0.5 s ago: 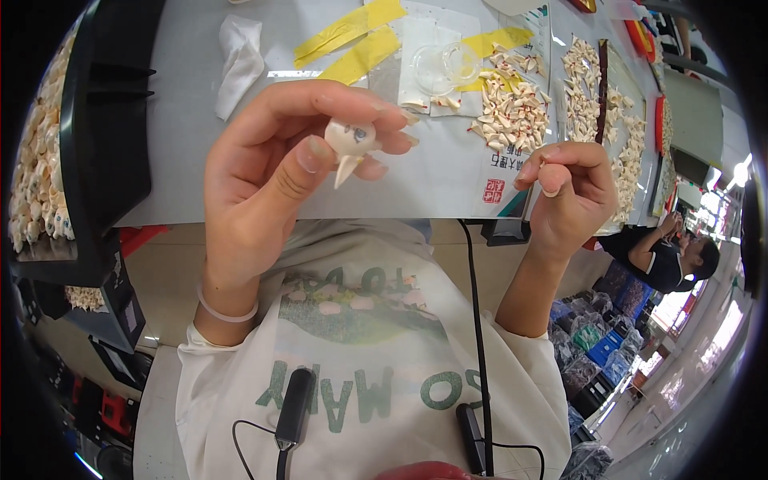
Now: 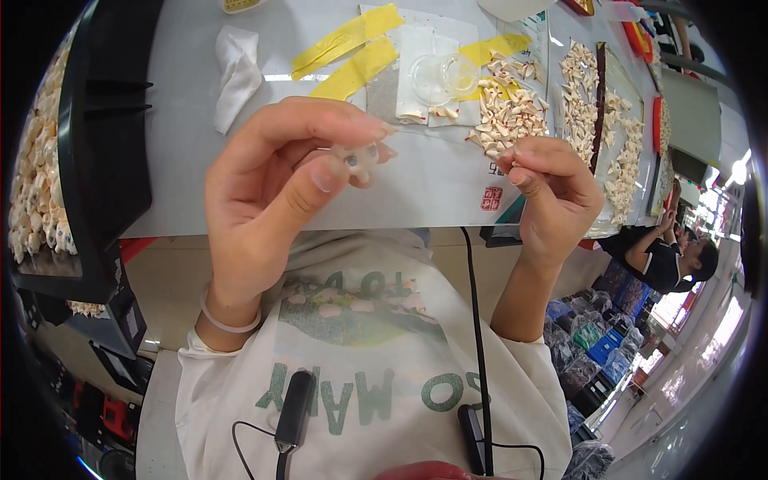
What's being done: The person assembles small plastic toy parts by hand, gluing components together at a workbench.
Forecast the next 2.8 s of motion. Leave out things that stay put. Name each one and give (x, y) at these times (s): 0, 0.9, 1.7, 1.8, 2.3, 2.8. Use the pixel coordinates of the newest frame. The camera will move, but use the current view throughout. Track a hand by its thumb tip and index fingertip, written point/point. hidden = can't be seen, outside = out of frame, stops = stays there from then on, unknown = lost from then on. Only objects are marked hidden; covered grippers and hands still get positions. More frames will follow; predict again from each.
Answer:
cream plastic doll head: (359, 157) (365, 159) (377, 159) (392, 175) (404, 192) (409, 184)
small pointed cream plastic ear: (512, 163) (493, 81) (502, 130) (452, 171) (415, 197) (433, 196)
left hand: (355, 177)/(343, 112) (370, 181)/(378, 128) (358, 164)/(367, 121) (376, 188)/(377, 135) (394, 228)/(376, 178) (407, 205)/(380, 134)
right hand: (511, 166)/(525, 148) (507, 90)/(516, 74) (500, 124)/(524, 109) (449, 174)/(480, 160) (424, 190)/(441, 189) (390, 228)/(438, 160)

